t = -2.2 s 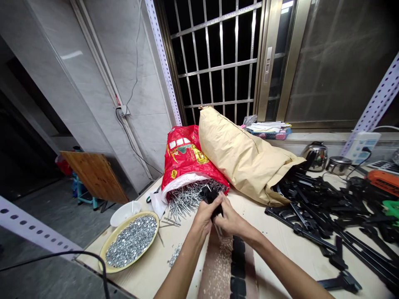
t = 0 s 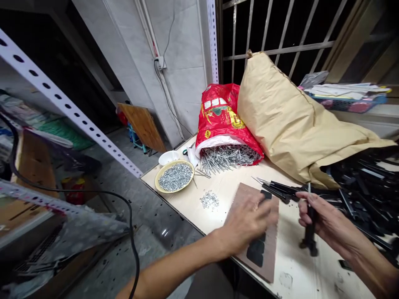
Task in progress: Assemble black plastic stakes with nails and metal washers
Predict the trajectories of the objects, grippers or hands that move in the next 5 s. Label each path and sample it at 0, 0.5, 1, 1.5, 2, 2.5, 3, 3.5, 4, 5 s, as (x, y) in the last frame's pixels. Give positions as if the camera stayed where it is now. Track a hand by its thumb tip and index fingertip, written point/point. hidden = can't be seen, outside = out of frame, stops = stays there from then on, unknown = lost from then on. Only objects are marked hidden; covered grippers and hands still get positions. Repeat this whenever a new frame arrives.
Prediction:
black plastic stake with nail: (310, 224) (292, 219) (273, 219) (265, 211) (270, 211) (276, 215) (282, 216) (285, 217) (285, 213) (285, 213)
left hand: (264, 223)/(279, 217) (204, 191)/(206, 194) (201, 191)/(204, 193) (228, 194)/(228, 196) (237, 196)/(237, 202) (242, 201)/(240, 204) (245, 207)/(242, 212) (248, 200)/(247, 209) (249, 195)/(248, 205) (251, 195)/(250, 203)
right hand: (308, 200)/(298, 196) (278, 214)/(276, 210) (260, 213)/(256, 209) (247, 202)/(241, 200) (251, 203)/(246, 202) (254, 207)/(251, 208) (258, 211)/(255, 210) (260, 209)/(256, 208) (260, 204)/(258, 205) (261, 202)/(261, 205)

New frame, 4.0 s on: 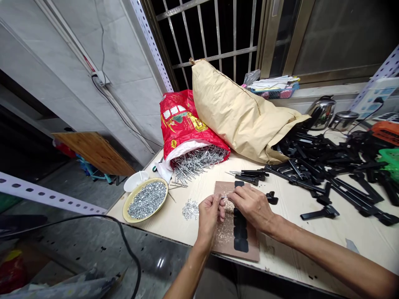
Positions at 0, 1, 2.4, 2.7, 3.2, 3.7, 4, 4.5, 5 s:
black plastic stake with nail: (253, 198) (254, 198) (266, 195) (263, 185) (264, 212) (266, 206) (266, 210) outside outside
left hand: (221, 194)/(224, 203) (223, 193)/(225, 200) (228, 196)/(231, 205) (223, 198)/(226, 194) (220, 197)/(222, 195) (221, 197)/(222, 194) (221, 197)/(222, 195) (225, 194)/(223, 197) unknown
right hand: (232, 198)/(232, 200) (233, 196)/(235, 199) (251, 192)/(249, 193) (246, 184)/(245, 186) (248, 209)/(248, 214) (250, 207)/(247, 212) (249, 213)/(247, 217) outside/(387, 280) outside

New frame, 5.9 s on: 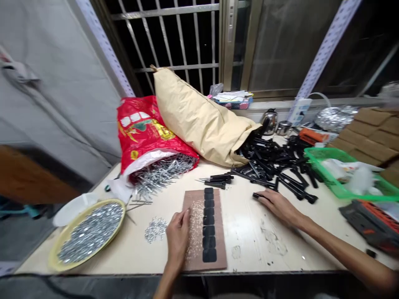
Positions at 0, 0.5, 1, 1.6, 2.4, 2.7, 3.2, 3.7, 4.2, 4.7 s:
black plastic stake with nail: hidden hidden hidden (217, 185) (215, 219) (204, 221) (214, 214) (220, 215) stops
black plastic stake: (263, 196) (258, 186) hidden hidden hidden hidden hidden hidden hidden hidden
left hand: (190, 212)/(192, 210) (187, 215)/(193, 212) (174, 215)/(179, 209) (158, 222)/(163, 221) (167, 235)/(170, 237) (173, 222)/(176, 221) (181, 217)/(183, 217) (186, 215)/(189, 213) (189, 215)/(192, 218) (190, 215)/(191, 219)
right hand: (261, 199)/(256, 196) (259, 191)/(255, 187) (211, 182)/(210, 183) (214, 189)/(212, 186) (204, 221)/(198, 218) (191, 223)/(184, 221) (196, 218)/(193, 217) (201, 216)/(198, 216) stops

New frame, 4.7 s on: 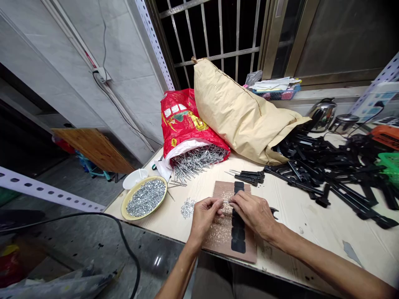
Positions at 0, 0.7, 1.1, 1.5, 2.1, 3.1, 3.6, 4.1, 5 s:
black plastic stake with nail: (254, 208) (253, 209) (253, 211) (253, 211) (256, 211) (267, 190) (266, 197) (264, 191) (296, 221)
left hand: (223, 201)/(224, 204) (223, 202)/(224, 207) (225, 203)/(226, 207) (225, 203)/(227, 206) (226, 204)/(228, 211) (223, 201)/(223, 195) stops
right hand: (233, 204)/(233, 204) (231, 206)/(231, 206) (233, 206)/(232, 208) (233, 206)/(232, 208) (236, 208)/(233, 210) (248, 183)/(248, 186) (245, 204)/(245, 209) (245, 199)/(244, 205) (273, 207)/(275, 210)

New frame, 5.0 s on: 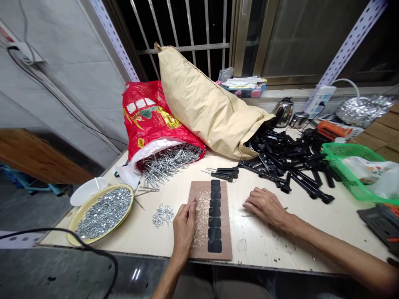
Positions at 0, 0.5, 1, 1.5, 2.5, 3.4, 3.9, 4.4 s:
black plastic stake with nail: (265, 213) (274, 218) stops
black plastic stake with nail: hidden (223, 174) (226, 174) (225, 193) (216, 204) (221, 203) stops
left hand: (194, 205)/(196, 198) (151, 223)/(156, 215) (171, 216)/(174, 217) (168, 216)/(173, 214) (183, 204)/(184, 203) (191, 197)/(191, 195) (194, 196)/(194, 194) (194, 197)/(195, 195)
right hand: (246, 202)/(247, 205) (209, 176)/(213, 177) (212, 173)/(211, 173) (211, 192)/(206, 189) (200, 207)/(192, 203) (205, 203)/(199, 200) (205, 201)/(203, 200) (203, 201)/(204, 200)

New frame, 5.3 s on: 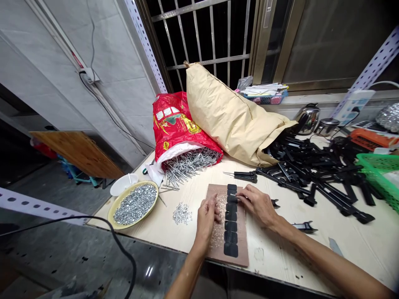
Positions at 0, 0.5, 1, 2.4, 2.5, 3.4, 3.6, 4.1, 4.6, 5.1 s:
black plastic stake with nail: (257, 200) (262, 197) (264, 201) (295, 219) stops
black plastic stake with nail: hidden hidden hidden (242, 174) (243, 175) (232, 199) (235, 198) (240, 198) stops
left hand: (215, 198)/(219, 195) (213, 201)/(213, 195) (214, 200)/(213, 194) (182, 211)/(185, 208) (184, 212)/(188, 208) (202, 194)/(203, 195) (206, 193)/(205, 194) (211, 195)/(209, 193) (213, 196)/(213, 198) (215, 197)/(215, 201)
right hand: (240, 196)/(237, 196) (242, 203)/(240, 208) (240, 204)/(241, 210) (233, 173)/(234, 175) (234, 173)/(235, 175) (214, 199)/(207, 196) (216, 197)/(210, 194) (221, 196)/(221, 199) stops

